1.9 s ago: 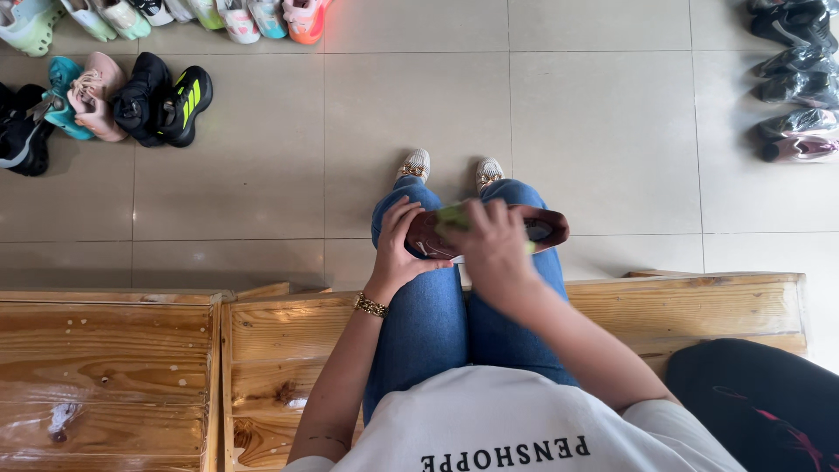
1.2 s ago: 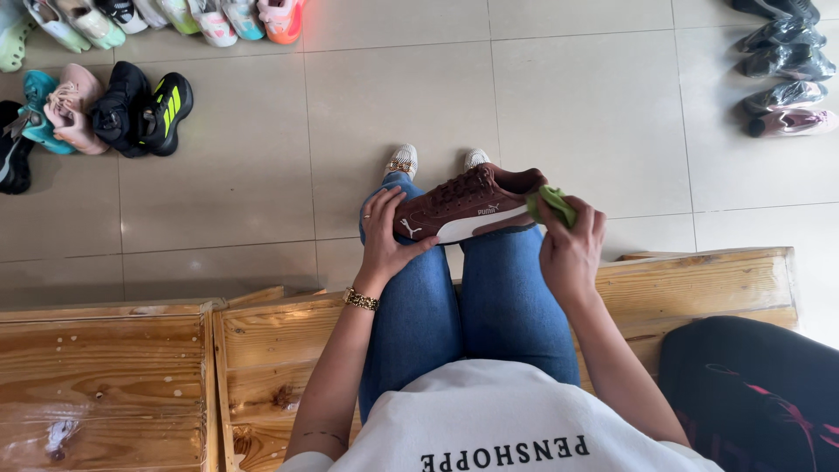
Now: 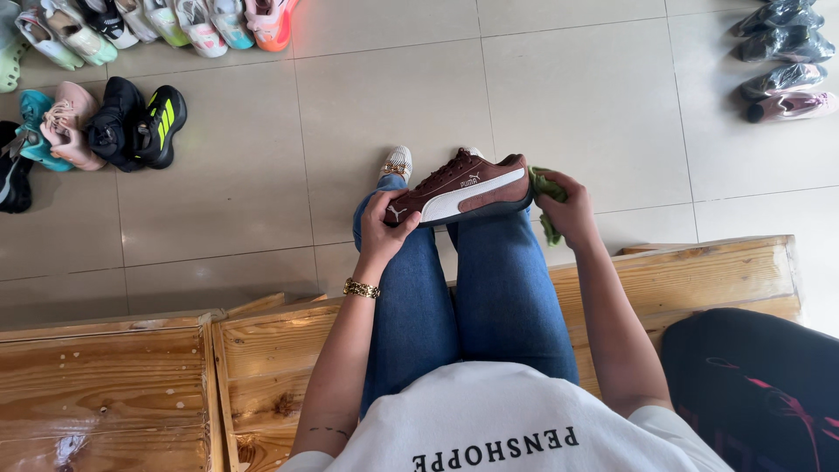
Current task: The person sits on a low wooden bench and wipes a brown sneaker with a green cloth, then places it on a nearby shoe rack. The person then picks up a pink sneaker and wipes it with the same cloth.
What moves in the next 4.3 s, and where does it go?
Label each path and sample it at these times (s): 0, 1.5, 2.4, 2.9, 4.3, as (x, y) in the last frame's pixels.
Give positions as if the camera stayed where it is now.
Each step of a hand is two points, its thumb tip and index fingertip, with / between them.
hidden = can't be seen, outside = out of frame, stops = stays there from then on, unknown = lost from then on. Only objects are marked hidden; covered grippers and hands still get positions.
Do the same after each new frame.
brown sneaker with white stripe: (461, 193) (496, 216) outside outside outside
green cloth: (547, 199) (502, 265) outside outside outside
left hand: (429, 218)/(413, 193) (412, 200)/(427, 198) outside outside outside
right hand: (534, 203)/(532, 176) (539, 193)/(523, 180) outside outside outside

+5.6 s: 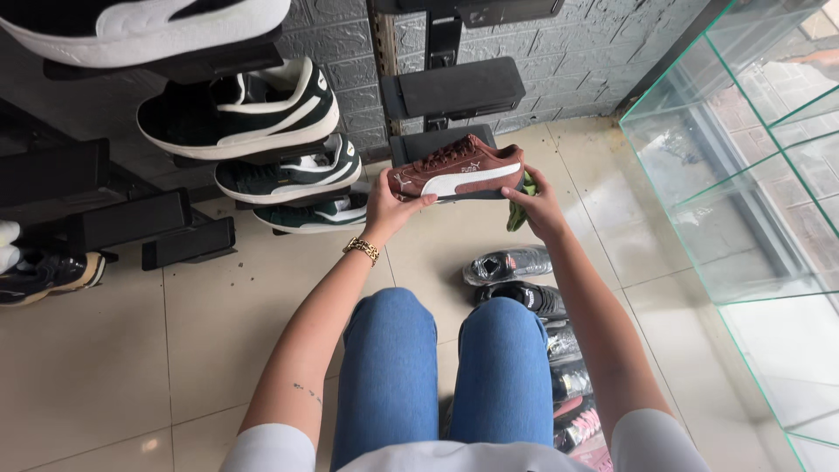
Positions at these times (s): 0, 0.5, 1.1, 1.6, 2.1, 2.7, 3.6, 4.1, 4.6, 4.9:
brown sneaker with white stripe: (458, 172) (442, 144) (449, 137) (449, 138) (451, 138) (449, 137) (449, 138) (446, 135) stops
green cloth: (520, 203) (504, 144) (520, 151) (501, 260) (509, 260) (508, 260) (527, 264) (700, 442) outside outside
left hand: (449, 197)/(395, 164) (438, 166)/(382, 117) (437, 163)/(397, 109) (439, 167)/(403, 114) (436, 164)/(406, 112) (424, 127)/(409, 155) (424, 131)/(416, 154) (429, 113)/(410, 140) (512, 330)/(495, 309) (611, 428)/(612, 409)
right hand: (489, 188)/(511, 158) (469, 153)/(502, 115) (497, 151)/(550, 91) (515, 239)/(505, 244) (519, 240)/(515, 239) (518, 239)/(520, 237) (541, 245)/(542, 239) (734, 453)/(724, 440) outside outside

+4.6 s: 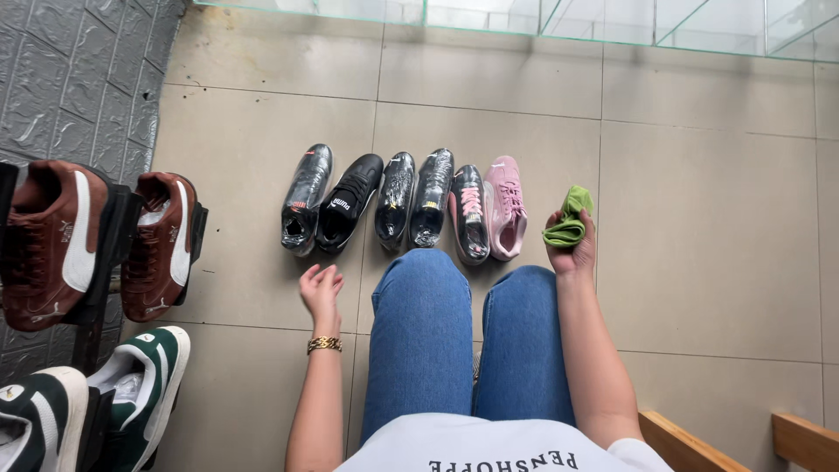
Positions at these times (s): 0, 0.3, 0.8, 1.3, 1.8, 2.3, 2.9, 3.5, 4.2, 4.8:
green cloth: (569, 219) (560, 225) (568, 233) (583, 244) (577, 242) (576, 243) (594, 238) (614, 234) (611, 251) (800, 375)
pink sneaker with white stripe: (505, 207) (505, 207) (505, 207) (505, 207) (505, 207) (506, 211) (519, 195) (546, 222) (542, 225) (572, 330)
left hand: (336, 261)/(314, 264) (444, 221)/(430, 210) (519, 265)/(531, 243) (509, 268)/(515, 248) (506, 253)/(509, 253) (509, 279)/(509, 259) (550, 204)/(523, 209) (518, 240)/(496, 195) (524, 170)/(509, 185) (507, 317)/(469, 333)
right hand: (586, 205)/(577, 207) (563, 208)/(567, 214) (568, 220)/(580, 225) (576, 232)/(594, 230) (567, 229)/(585, 224) (567, 230)/(585, 225) (597, 226)/(603, 231) (650, 228)/(613, 215) (649, 233)/(611, 221) outside/(762, 315)

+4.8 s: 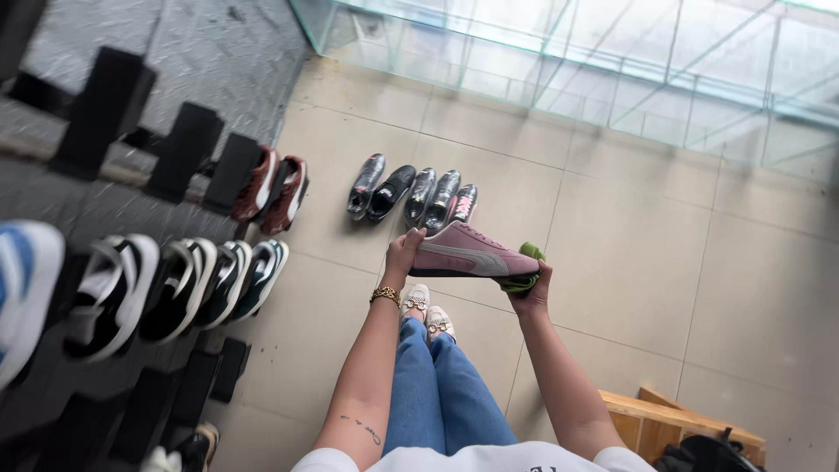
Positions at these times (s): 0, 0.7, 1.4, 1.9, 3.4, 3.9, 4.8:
green cloth: (524, 269) outside outside outside outside outside outside
pink sneaker with white stripe: (469, 254) outside outside outside outside outside outside
left hand: (435, 227)/(428, 241) outside outside outside outside outside outside
right hand: (544, 256)/(523, 252) outside outside outside outside outside outside

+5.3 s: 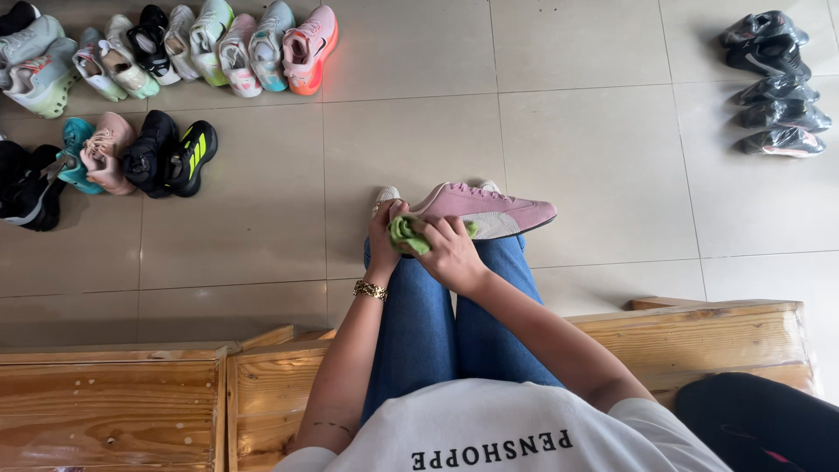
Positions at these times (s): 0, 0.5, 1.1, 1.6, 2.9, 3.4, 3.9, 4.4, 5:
green cloth: (413, 235) (549, 211) (420, 231) (516, 202) (417, 202) (522, 219) (392, 222) (485, 189) (481, 209)
pink sneaker with white stripe: (477, 212) (469, 222) (477, 215) (463, 224) (464, 250) (458, 249) (470, 245) (454, 256) (456, 260)
left hand: (408, 203)/(413, 207) (413, 210)/(413, 208) (414, 207)/(407, 202) (421, 220)/(418, 213) (415, 278)/(358, 217) (416, 277)/(359, 218) (413, 277)/(351, 223) (416, 282)/(354, 221) (422, 293)/(362, 221)
right hand: (406, 251)/(411, 251) (548, 227)/(546, 211) (412, 250)/(413, 242) (496, 223)/(500, 207) (403, 233)/(402, 210) (503, 233)/(505, 224) (376, 255)/(376, 247) (469, 209)/(471, 199) (468, 238)/(469, 220)

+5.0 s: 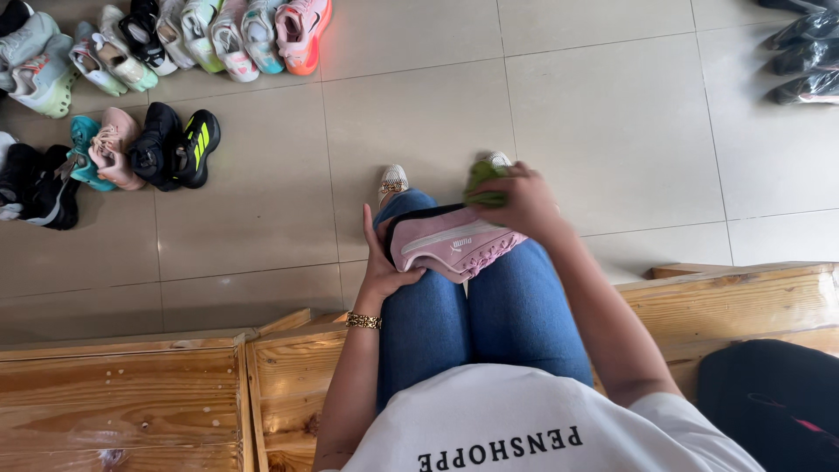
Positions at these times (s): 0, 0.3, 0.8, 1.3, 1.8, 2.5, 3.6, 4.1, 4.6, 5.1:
green cloth: (485, 186) (556, 183) (444, 223) (583, 187) (405, 209) (450, 169) (521, 173) (452, 204) (513, 146) (550, 135)
pink sneaker with white stripe: (461, 241) (465, 231) (471, 226) (465, 231) (470, 231) (470, 201) (460, 182) (462, 186) (499, 199) (544, 207)
left hand: (429, 277)/(362, 207) (426, 268)/(374, 202) (418, 260)/(400, 205) (422, 271)/(397, 211) (425, 268)/(378, 207) (441, 229)/(412, 175) (418, 174)/(410, 175) (442, 221)/(408, 174) (500, 176)/(469, 127) (548, 234)/(507, 168)
right hand: (473, 217)/(474, 199) (535, 194)/(542, 184) (433, 249)/(433, 244) (564, 203)/(568, 188) (395, 246)/(396, 225) (444, 193)/(442, 185) (505, 193)/(504, 175) (449, 210)/(451, 213) (494, 175)/(486, 155) (507, 157)/(534, 161)

